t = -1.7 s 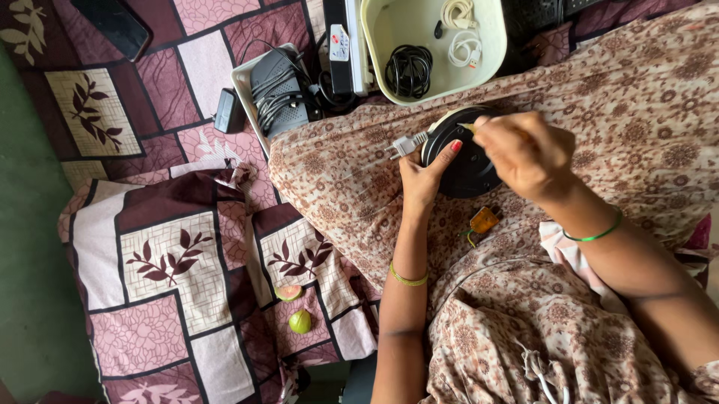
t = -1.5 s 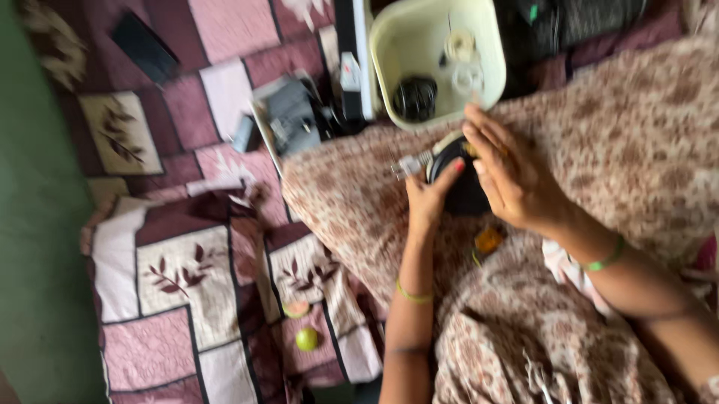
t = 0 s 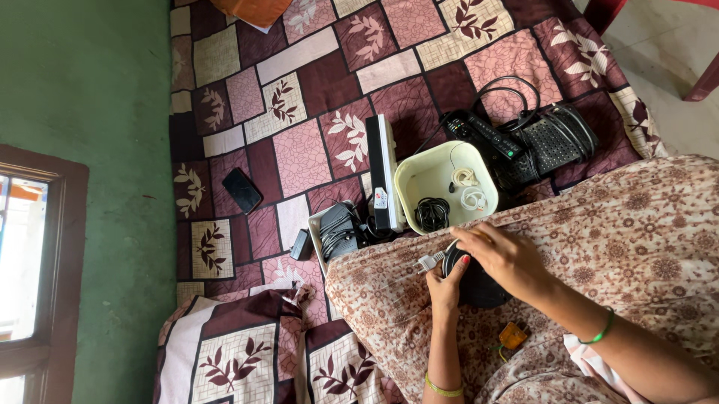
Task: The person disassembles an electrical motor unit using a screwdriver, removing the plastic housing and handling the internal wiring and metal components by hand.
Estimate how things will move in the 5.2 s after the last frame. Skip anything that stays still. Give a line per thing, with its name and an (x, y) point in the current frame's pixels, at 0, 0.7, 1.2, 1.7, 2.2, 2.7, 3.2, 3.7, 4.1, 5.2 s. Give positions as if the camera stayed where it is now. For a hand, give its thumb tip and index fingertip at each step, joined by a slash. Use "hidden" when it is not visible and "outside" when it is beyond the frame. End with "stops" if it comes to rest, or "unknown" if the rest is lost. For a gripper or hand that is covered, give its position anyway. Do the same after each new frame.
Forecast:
yellow-handled screwdriver: hidden hidden hidden hidden (469, 245) (469, 244) (469, 243) (469, 243) (476, 239) (484, 255)
right hand: (463, 244)/(454, 223) (467, 242)/(470, 227) (469, 246)/(474, 244) (458, 246)/(446, 233) (462, 251)/(460, 236) (455, 247)/(453, 228) (468, 233)/(474, 231) (465, 245)/(475, 244) (464, 242)/(479, 239) (467, 259)/(469, 230)

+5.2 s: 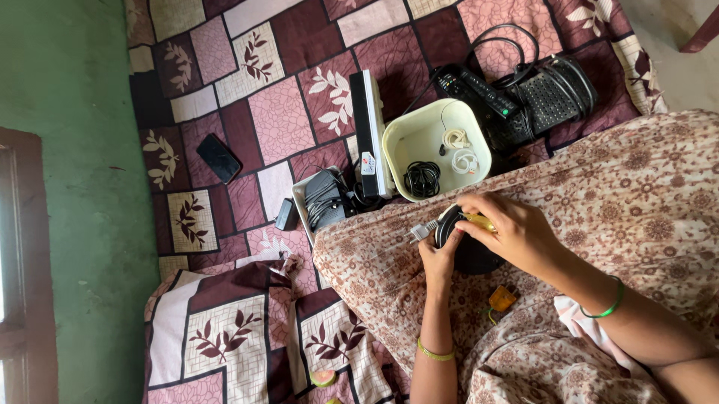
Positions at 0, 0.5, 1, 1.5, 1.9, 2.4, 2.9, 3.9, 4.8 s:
yellow-handled screwdriver: (480, 221) (477, 220) (474, 219) (483, 219) (493, 217) (508, 214) (484, 214) (490, 220) (502, 237)
round black plastic cover: (471, 246) (471, 243) (471, 245) (475, 238) (473, 236) (478, 247) (482, 248) (484, 240) (487, 240)
cream reel housing with cord and plug: (445, 214) (445, 214) (447, 214) (450, 210) (446, 212) (466, 210) (464, 213) (463, 216) (465, 219)
left hand: (458, 229)/(456, 227) (460, 230)/(459, 227) (462, 230)/(458, 225) (464, 231)/(455, 223) (464, 230)/(457, 223) (454, 237)/(457, 242) (460, 236)/(463, 237) (477, 240)/(461, 218) (482, 244)/(461, 219)
right hand: (461, 226)/(465, 196) (477, 226)/(474, 214) (472, 225)/(487, 212) (475, 228)/(515, 236) (479, 222)/(467, 213) (509, 205)/(513, 194) (489, 220)/(490, 204) (505, 236)/(502, 224) (517, 257)/(517, 256)

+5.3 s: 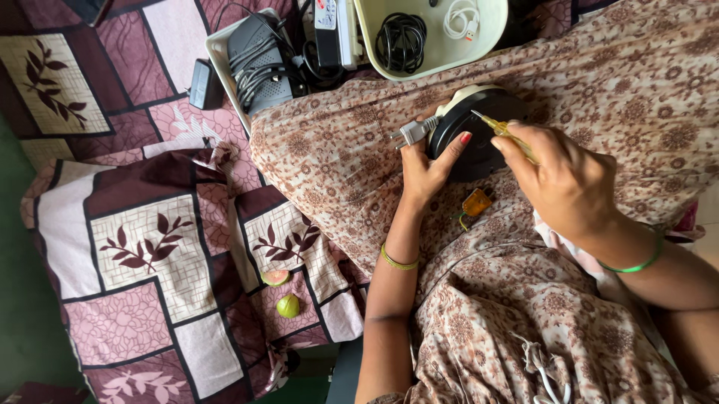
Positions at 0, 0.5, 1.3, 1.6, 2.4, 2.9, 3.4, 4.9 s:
yellow-handled screwdriver: (506, 132) (498, 123) (514, 109) (504, 127) (498, 117) (499, 140) (501, 164) (597, 306)
round black plastic cover: (479, 136) (478, 133) (473, 135) (460, 146) (464, 142) (464, 148) (464, 161) (500, 243)
cream reel housing with cord and plug: (457, 99) (452, 96) (447, 98) (428, 118) (438, 98) (437, 105) (431, 127) (503, 194)
left hand: (465, 137)/(444, 107) (462, 130)/(442, 105) (460, 130)/(446, 111) (455, 130)/(444, 118) (451, 120)/(447, 110) (452, 124)/(449, 111) (451, 140)/(443, 123) (498, 227)/(494, 200)
right hand: (506, 144)/(516, 130) (498, 133)/(527, 127) (502, 113)/(536, 132) (466, 129)/(475, 87) (472, 120)/(486, 101) (521, 134)/(524, 122) (486, 160)/(509, 151) (598, 292)/(616, 333)

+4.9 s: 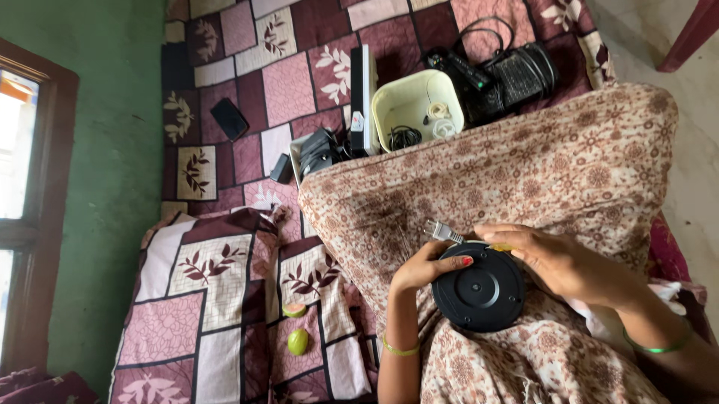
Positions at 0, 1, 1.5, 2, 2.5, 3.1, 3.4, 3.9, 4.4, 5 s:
yellow-handled screwdriver: (499, 247) (503, 251) (505, 253) (500, 251) (519, 244) (510, 249) (523, 245) (556, 242) (526, 263) (514, 286)
round black plastic cover: (477, 286) (483, 293) (485, 293) (480, 289) (484, 291) (481, 291) (484, 291) (481, 291) (480, 301) (475, 314)
cream reel housing with cord and plug: (470, 241) (470, 247) (475, 247) (470, 244) (472, 245) (470, 245) (475, 246) (466, 245) (475, 257) (474, 268)
left hand: (467, 261)/(469, 254) (476, 272)/(473, 260) (476, 274)/(475, 259) (471, 268)/(472, 258) (476, 273)/(474, 260) (473, 272)/(471, 262) (478, 271)/(479, 253) (471, 271)/(470, 265) (450, 267)/(453, 266) (450, 267)/(466, 277)
right hand: (514, 257)/(496, 239) (491, 270)/(486, 239) (496, 266)/(495, 244) (502, 267)/(495, 240) (496, 249)/(517, 238) (507, 262)/(497, 229) (502, 247)/(520, 243) (557, 237)/(567, 228) (499, 269)/(489, 254) (489, 307)/(478, 276)

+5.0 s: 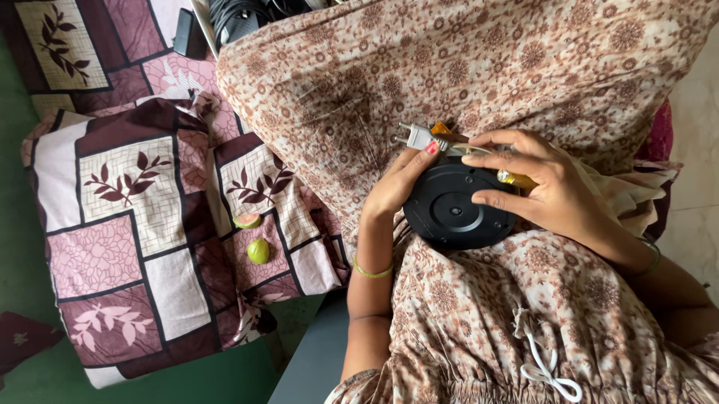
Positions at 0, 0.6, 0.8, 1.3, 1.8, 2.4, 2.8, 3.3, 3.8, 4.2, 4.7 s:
yellow-handled screwdriver: (515, 178) (514, 211) (520, 247) (531, 208) (535, 183) (539, 183) (547, 216) (516, 167) (561, 105) (586, 87) (573, 92)
round black plastic cover: (458, 206) (459, 219) (457, 231) (461, 222) (472, 211) (481, 210) (479, 225) (469, 208) (553, 189) (542, 128) (535, 100)
cream reel housing with cord and plug: (461, 151) (467, 173) (467, 184) (467, 174) (471, 159) (476, 159) (476, 183) (459, 157) (493, 173) (485, 138) (493, 116)
left hand: (430, 148)/(446, 156) (423, 165)/(439, 176) (416, 187)/(434, 184) (425, 176)/(430, 179) (447, 185)/(442, 188) (473, 199)/(467, 181) (469, 246)/(476, 192) (411, 167)/(431, 166) (428, 147)/(519, 159) (469, 106)/(517, 94) (463, 83)/(515, 64)
right hand: (479, 205)/(468, 168) (487, 237)/(478, 198) (479, 255)/(471, 225) (491, 217)/(482, 184) (496, 196)/(490, 166) (496, 187)/(505, 163) (502, 236)/(501, 195) (485, 180)/(499, 141) (543, 164)/(513, 120) (521, 145)/(529, 44) (547, 194)/(529, 34)

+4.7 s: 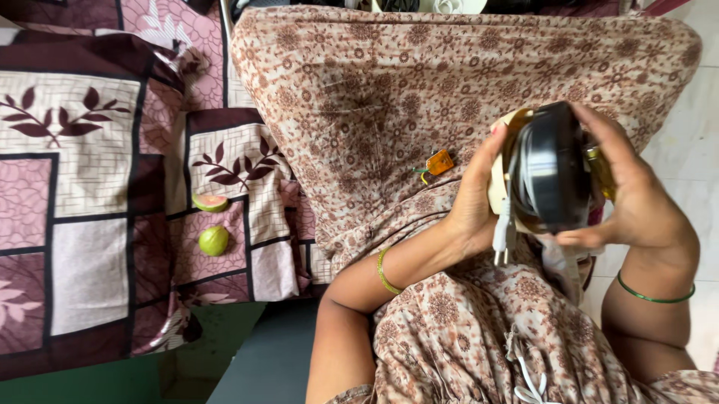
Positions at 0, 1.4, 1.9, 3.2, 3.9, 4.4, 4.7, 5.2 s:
yellow-handled screwdriver: (600, 171) (672, 134) (673, 146) (522, 195) (532, 195) (542, 189) (639, 208) (642, 223)
round black plastic cover: (558, 166) (625, 143) (633, 145) (503, 197) (507, 193) (513, 189) (643, 134) (635, 145)
cream reel housing with cord and plug: (509, 166) (576, 144) (585, 145) (466, 177) (472, 203) (472, 189) (485, 178) (480, 169)
left hand: (498, 127)/(540, 129) (581, 77)/(639, 87) (626, 97)/(639, 90) (486, 178)/(502, 179) (485, 157)/(498, 162) (454, 145)/(494, 162) (438, 137)/(483, 160) (429, 137)/(473, 156)
right hand: (548, 249)/(575, 110) (647, 239)/(635, 68) (643, 246)/(634, 79) (479, 246)/(517, 157) (492, 246)/(522, 153) (505, 246)/(528, 147) outside/(635, 103) outside/(650, 118)

